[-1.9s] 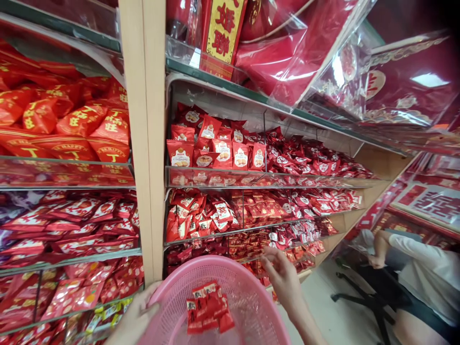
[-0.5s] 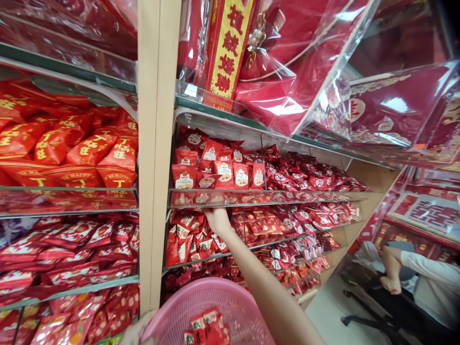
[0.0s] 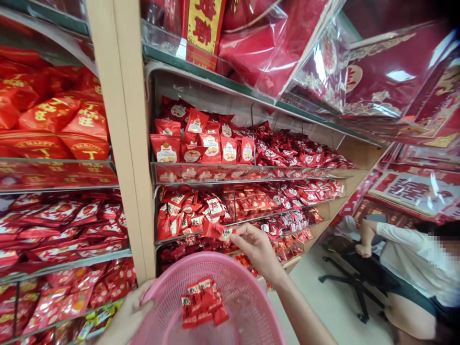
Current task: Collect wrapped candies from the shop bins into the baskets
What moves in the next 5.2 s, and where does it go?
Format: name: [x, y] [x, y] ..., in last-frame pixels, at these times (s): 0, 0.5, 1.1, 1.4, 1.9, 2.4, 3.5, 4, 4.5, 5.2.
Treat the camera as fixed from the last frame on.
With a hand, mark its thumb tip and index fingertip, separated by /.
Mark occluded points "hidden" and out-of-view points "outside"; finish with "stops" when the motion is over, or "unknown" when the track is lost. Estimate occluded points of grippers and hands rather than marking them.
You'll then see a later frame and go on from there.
pink plastic basket: [207, 309] [213, 322] [204, 308] [203, 303] [201, 300] [206, 312] [200, 311] hidden hidden [208, 319]
red wrapped candy with white label: [219, 233] [237, 304] [230, 307] [223, 303] [219, 299] [227, 295] hidden hidden hidden hidden
red wrapped candy with white label: hidden hidden hidden hidden [203, 208] [223, 250] [217, 298] hidden hidden hidden
red wrapped candy with white label: hidden hidden hidden hidden hidden hidden hidden hidden [186, 199] [219, 291]
left hand: [161, 297]/[165, 281] [165, 303]/[170, 284] [160, 312]/[166, 293] [150, 314]/[158, 293] [148, 311]/[157, 288] [157, 305]/[164, 284] [152, 316]/[158, 297] unknown
right hand: [234, 235]/[235, 239] [241, 286]/[237, 290] [220, 266]/[217, 270] [200, 218]/[197, 208] [197, 214]/[197, 206] [226, 255]/[223, 258] [220, 267]/[220, 272] [179, 195]/[184, 206] [195, 198]/[197, 204] [218, 275]/[216, 281]

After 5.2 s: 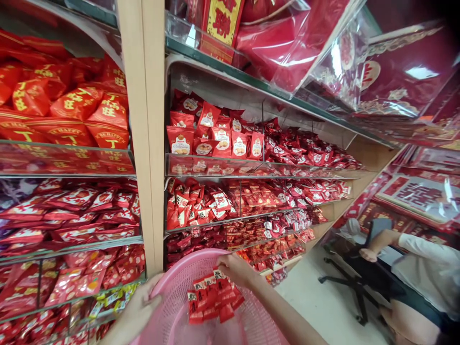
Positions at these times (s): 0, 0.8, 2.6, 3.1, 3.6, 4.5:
pink plastic basket: [212, 306] hidden [200, 317] [199, 315] [199, 324] [201, 333]
red wrapped candy with white label: [222, 281] hidden [220, 269] [218, 286] [218, 287] [217, 293]
right hand: [222, 266]/[220, 272] [237, 257]/[237, 267] [226, 247]/[222, 253] [226, 270]/[217, 268] [224, 285]/[222, 277] [223, 286]/[224, 296]

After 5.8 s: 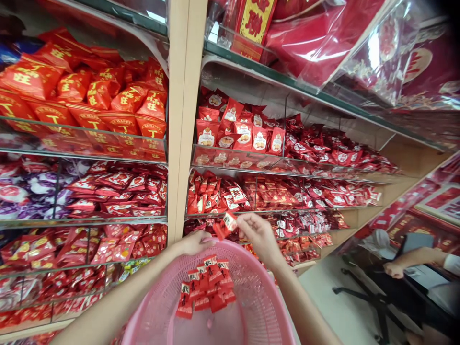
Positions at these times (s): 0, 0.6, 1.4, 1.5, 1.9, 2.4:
pink plastic basket: hidden [206, 304] [206, 276] [207, 272] [205, 268] [213, 277]
red wrapped candy with white label: [225, 226] [191, 281] [191, 275] [191, 275] stops
red wrapped candy with white label: hidden hidden hidden hidden [206, 200] [226, 240]
right hand: [238, 219]/[236, 223] [200, 265]/[197, 271] [215, 213]/[213, 222] [210, 195]/[213, 207] [206, 189]/[211, 200] [235, 233]/[235, 243]

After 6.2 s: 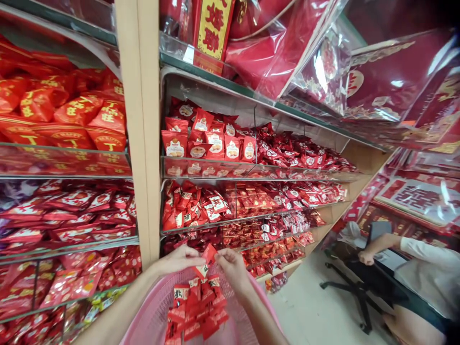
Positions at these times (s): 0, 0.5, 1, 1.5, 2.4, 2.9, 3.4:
pink plastic basket: hidden [192, 323] [190, 332] [194, 319] [196, 301] [191, 303] [192, 312]
red wrapped candy with white label: [206, 262] [197, 276] [212, 289] [207, 293] [206, 287] [206, 287] hidden
right hand: [214, 253]/[215, 259] [204, 270]/[200, 269] [213, 296]/[215, 275] [210, 292]/[212, 279] [198, 217]/[201, 229] [191, 191]/[190, 195] [210, 242]/[213, 249]

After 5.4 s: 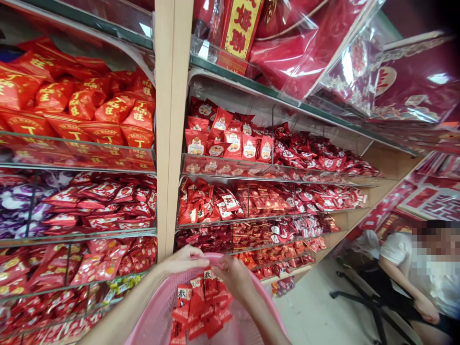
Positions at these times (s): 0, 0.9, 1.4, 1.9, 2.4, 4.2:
pink plastic basket: [206, 309] [205, 302] [206, 313] [206, 318] [202, 324] hidden
red wrapped candy with white label: hidden [214, 210] [212, 265] [218, 259] [219, 263] hidden
left hand: [209, 262]/[208, 267] [207, 257]/[207, 265] [212, 264]/[207, 270] [213, 266]/[206, 271] [212, 253]/[212, 266] unknown

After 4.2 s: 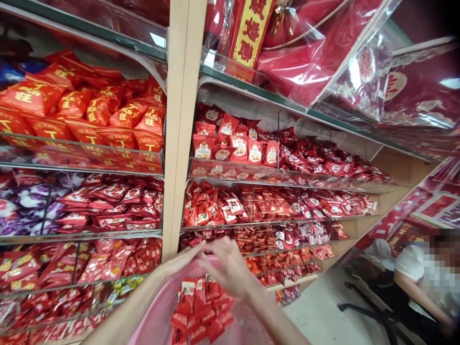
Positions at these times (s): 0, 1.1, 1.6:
red wrapped candy with white label: hidden [220, 263] [209, 282]
right hand: [202, 263]/[201, 251] [233, 252]/[234, 257] [205, 272]/[206, 276]

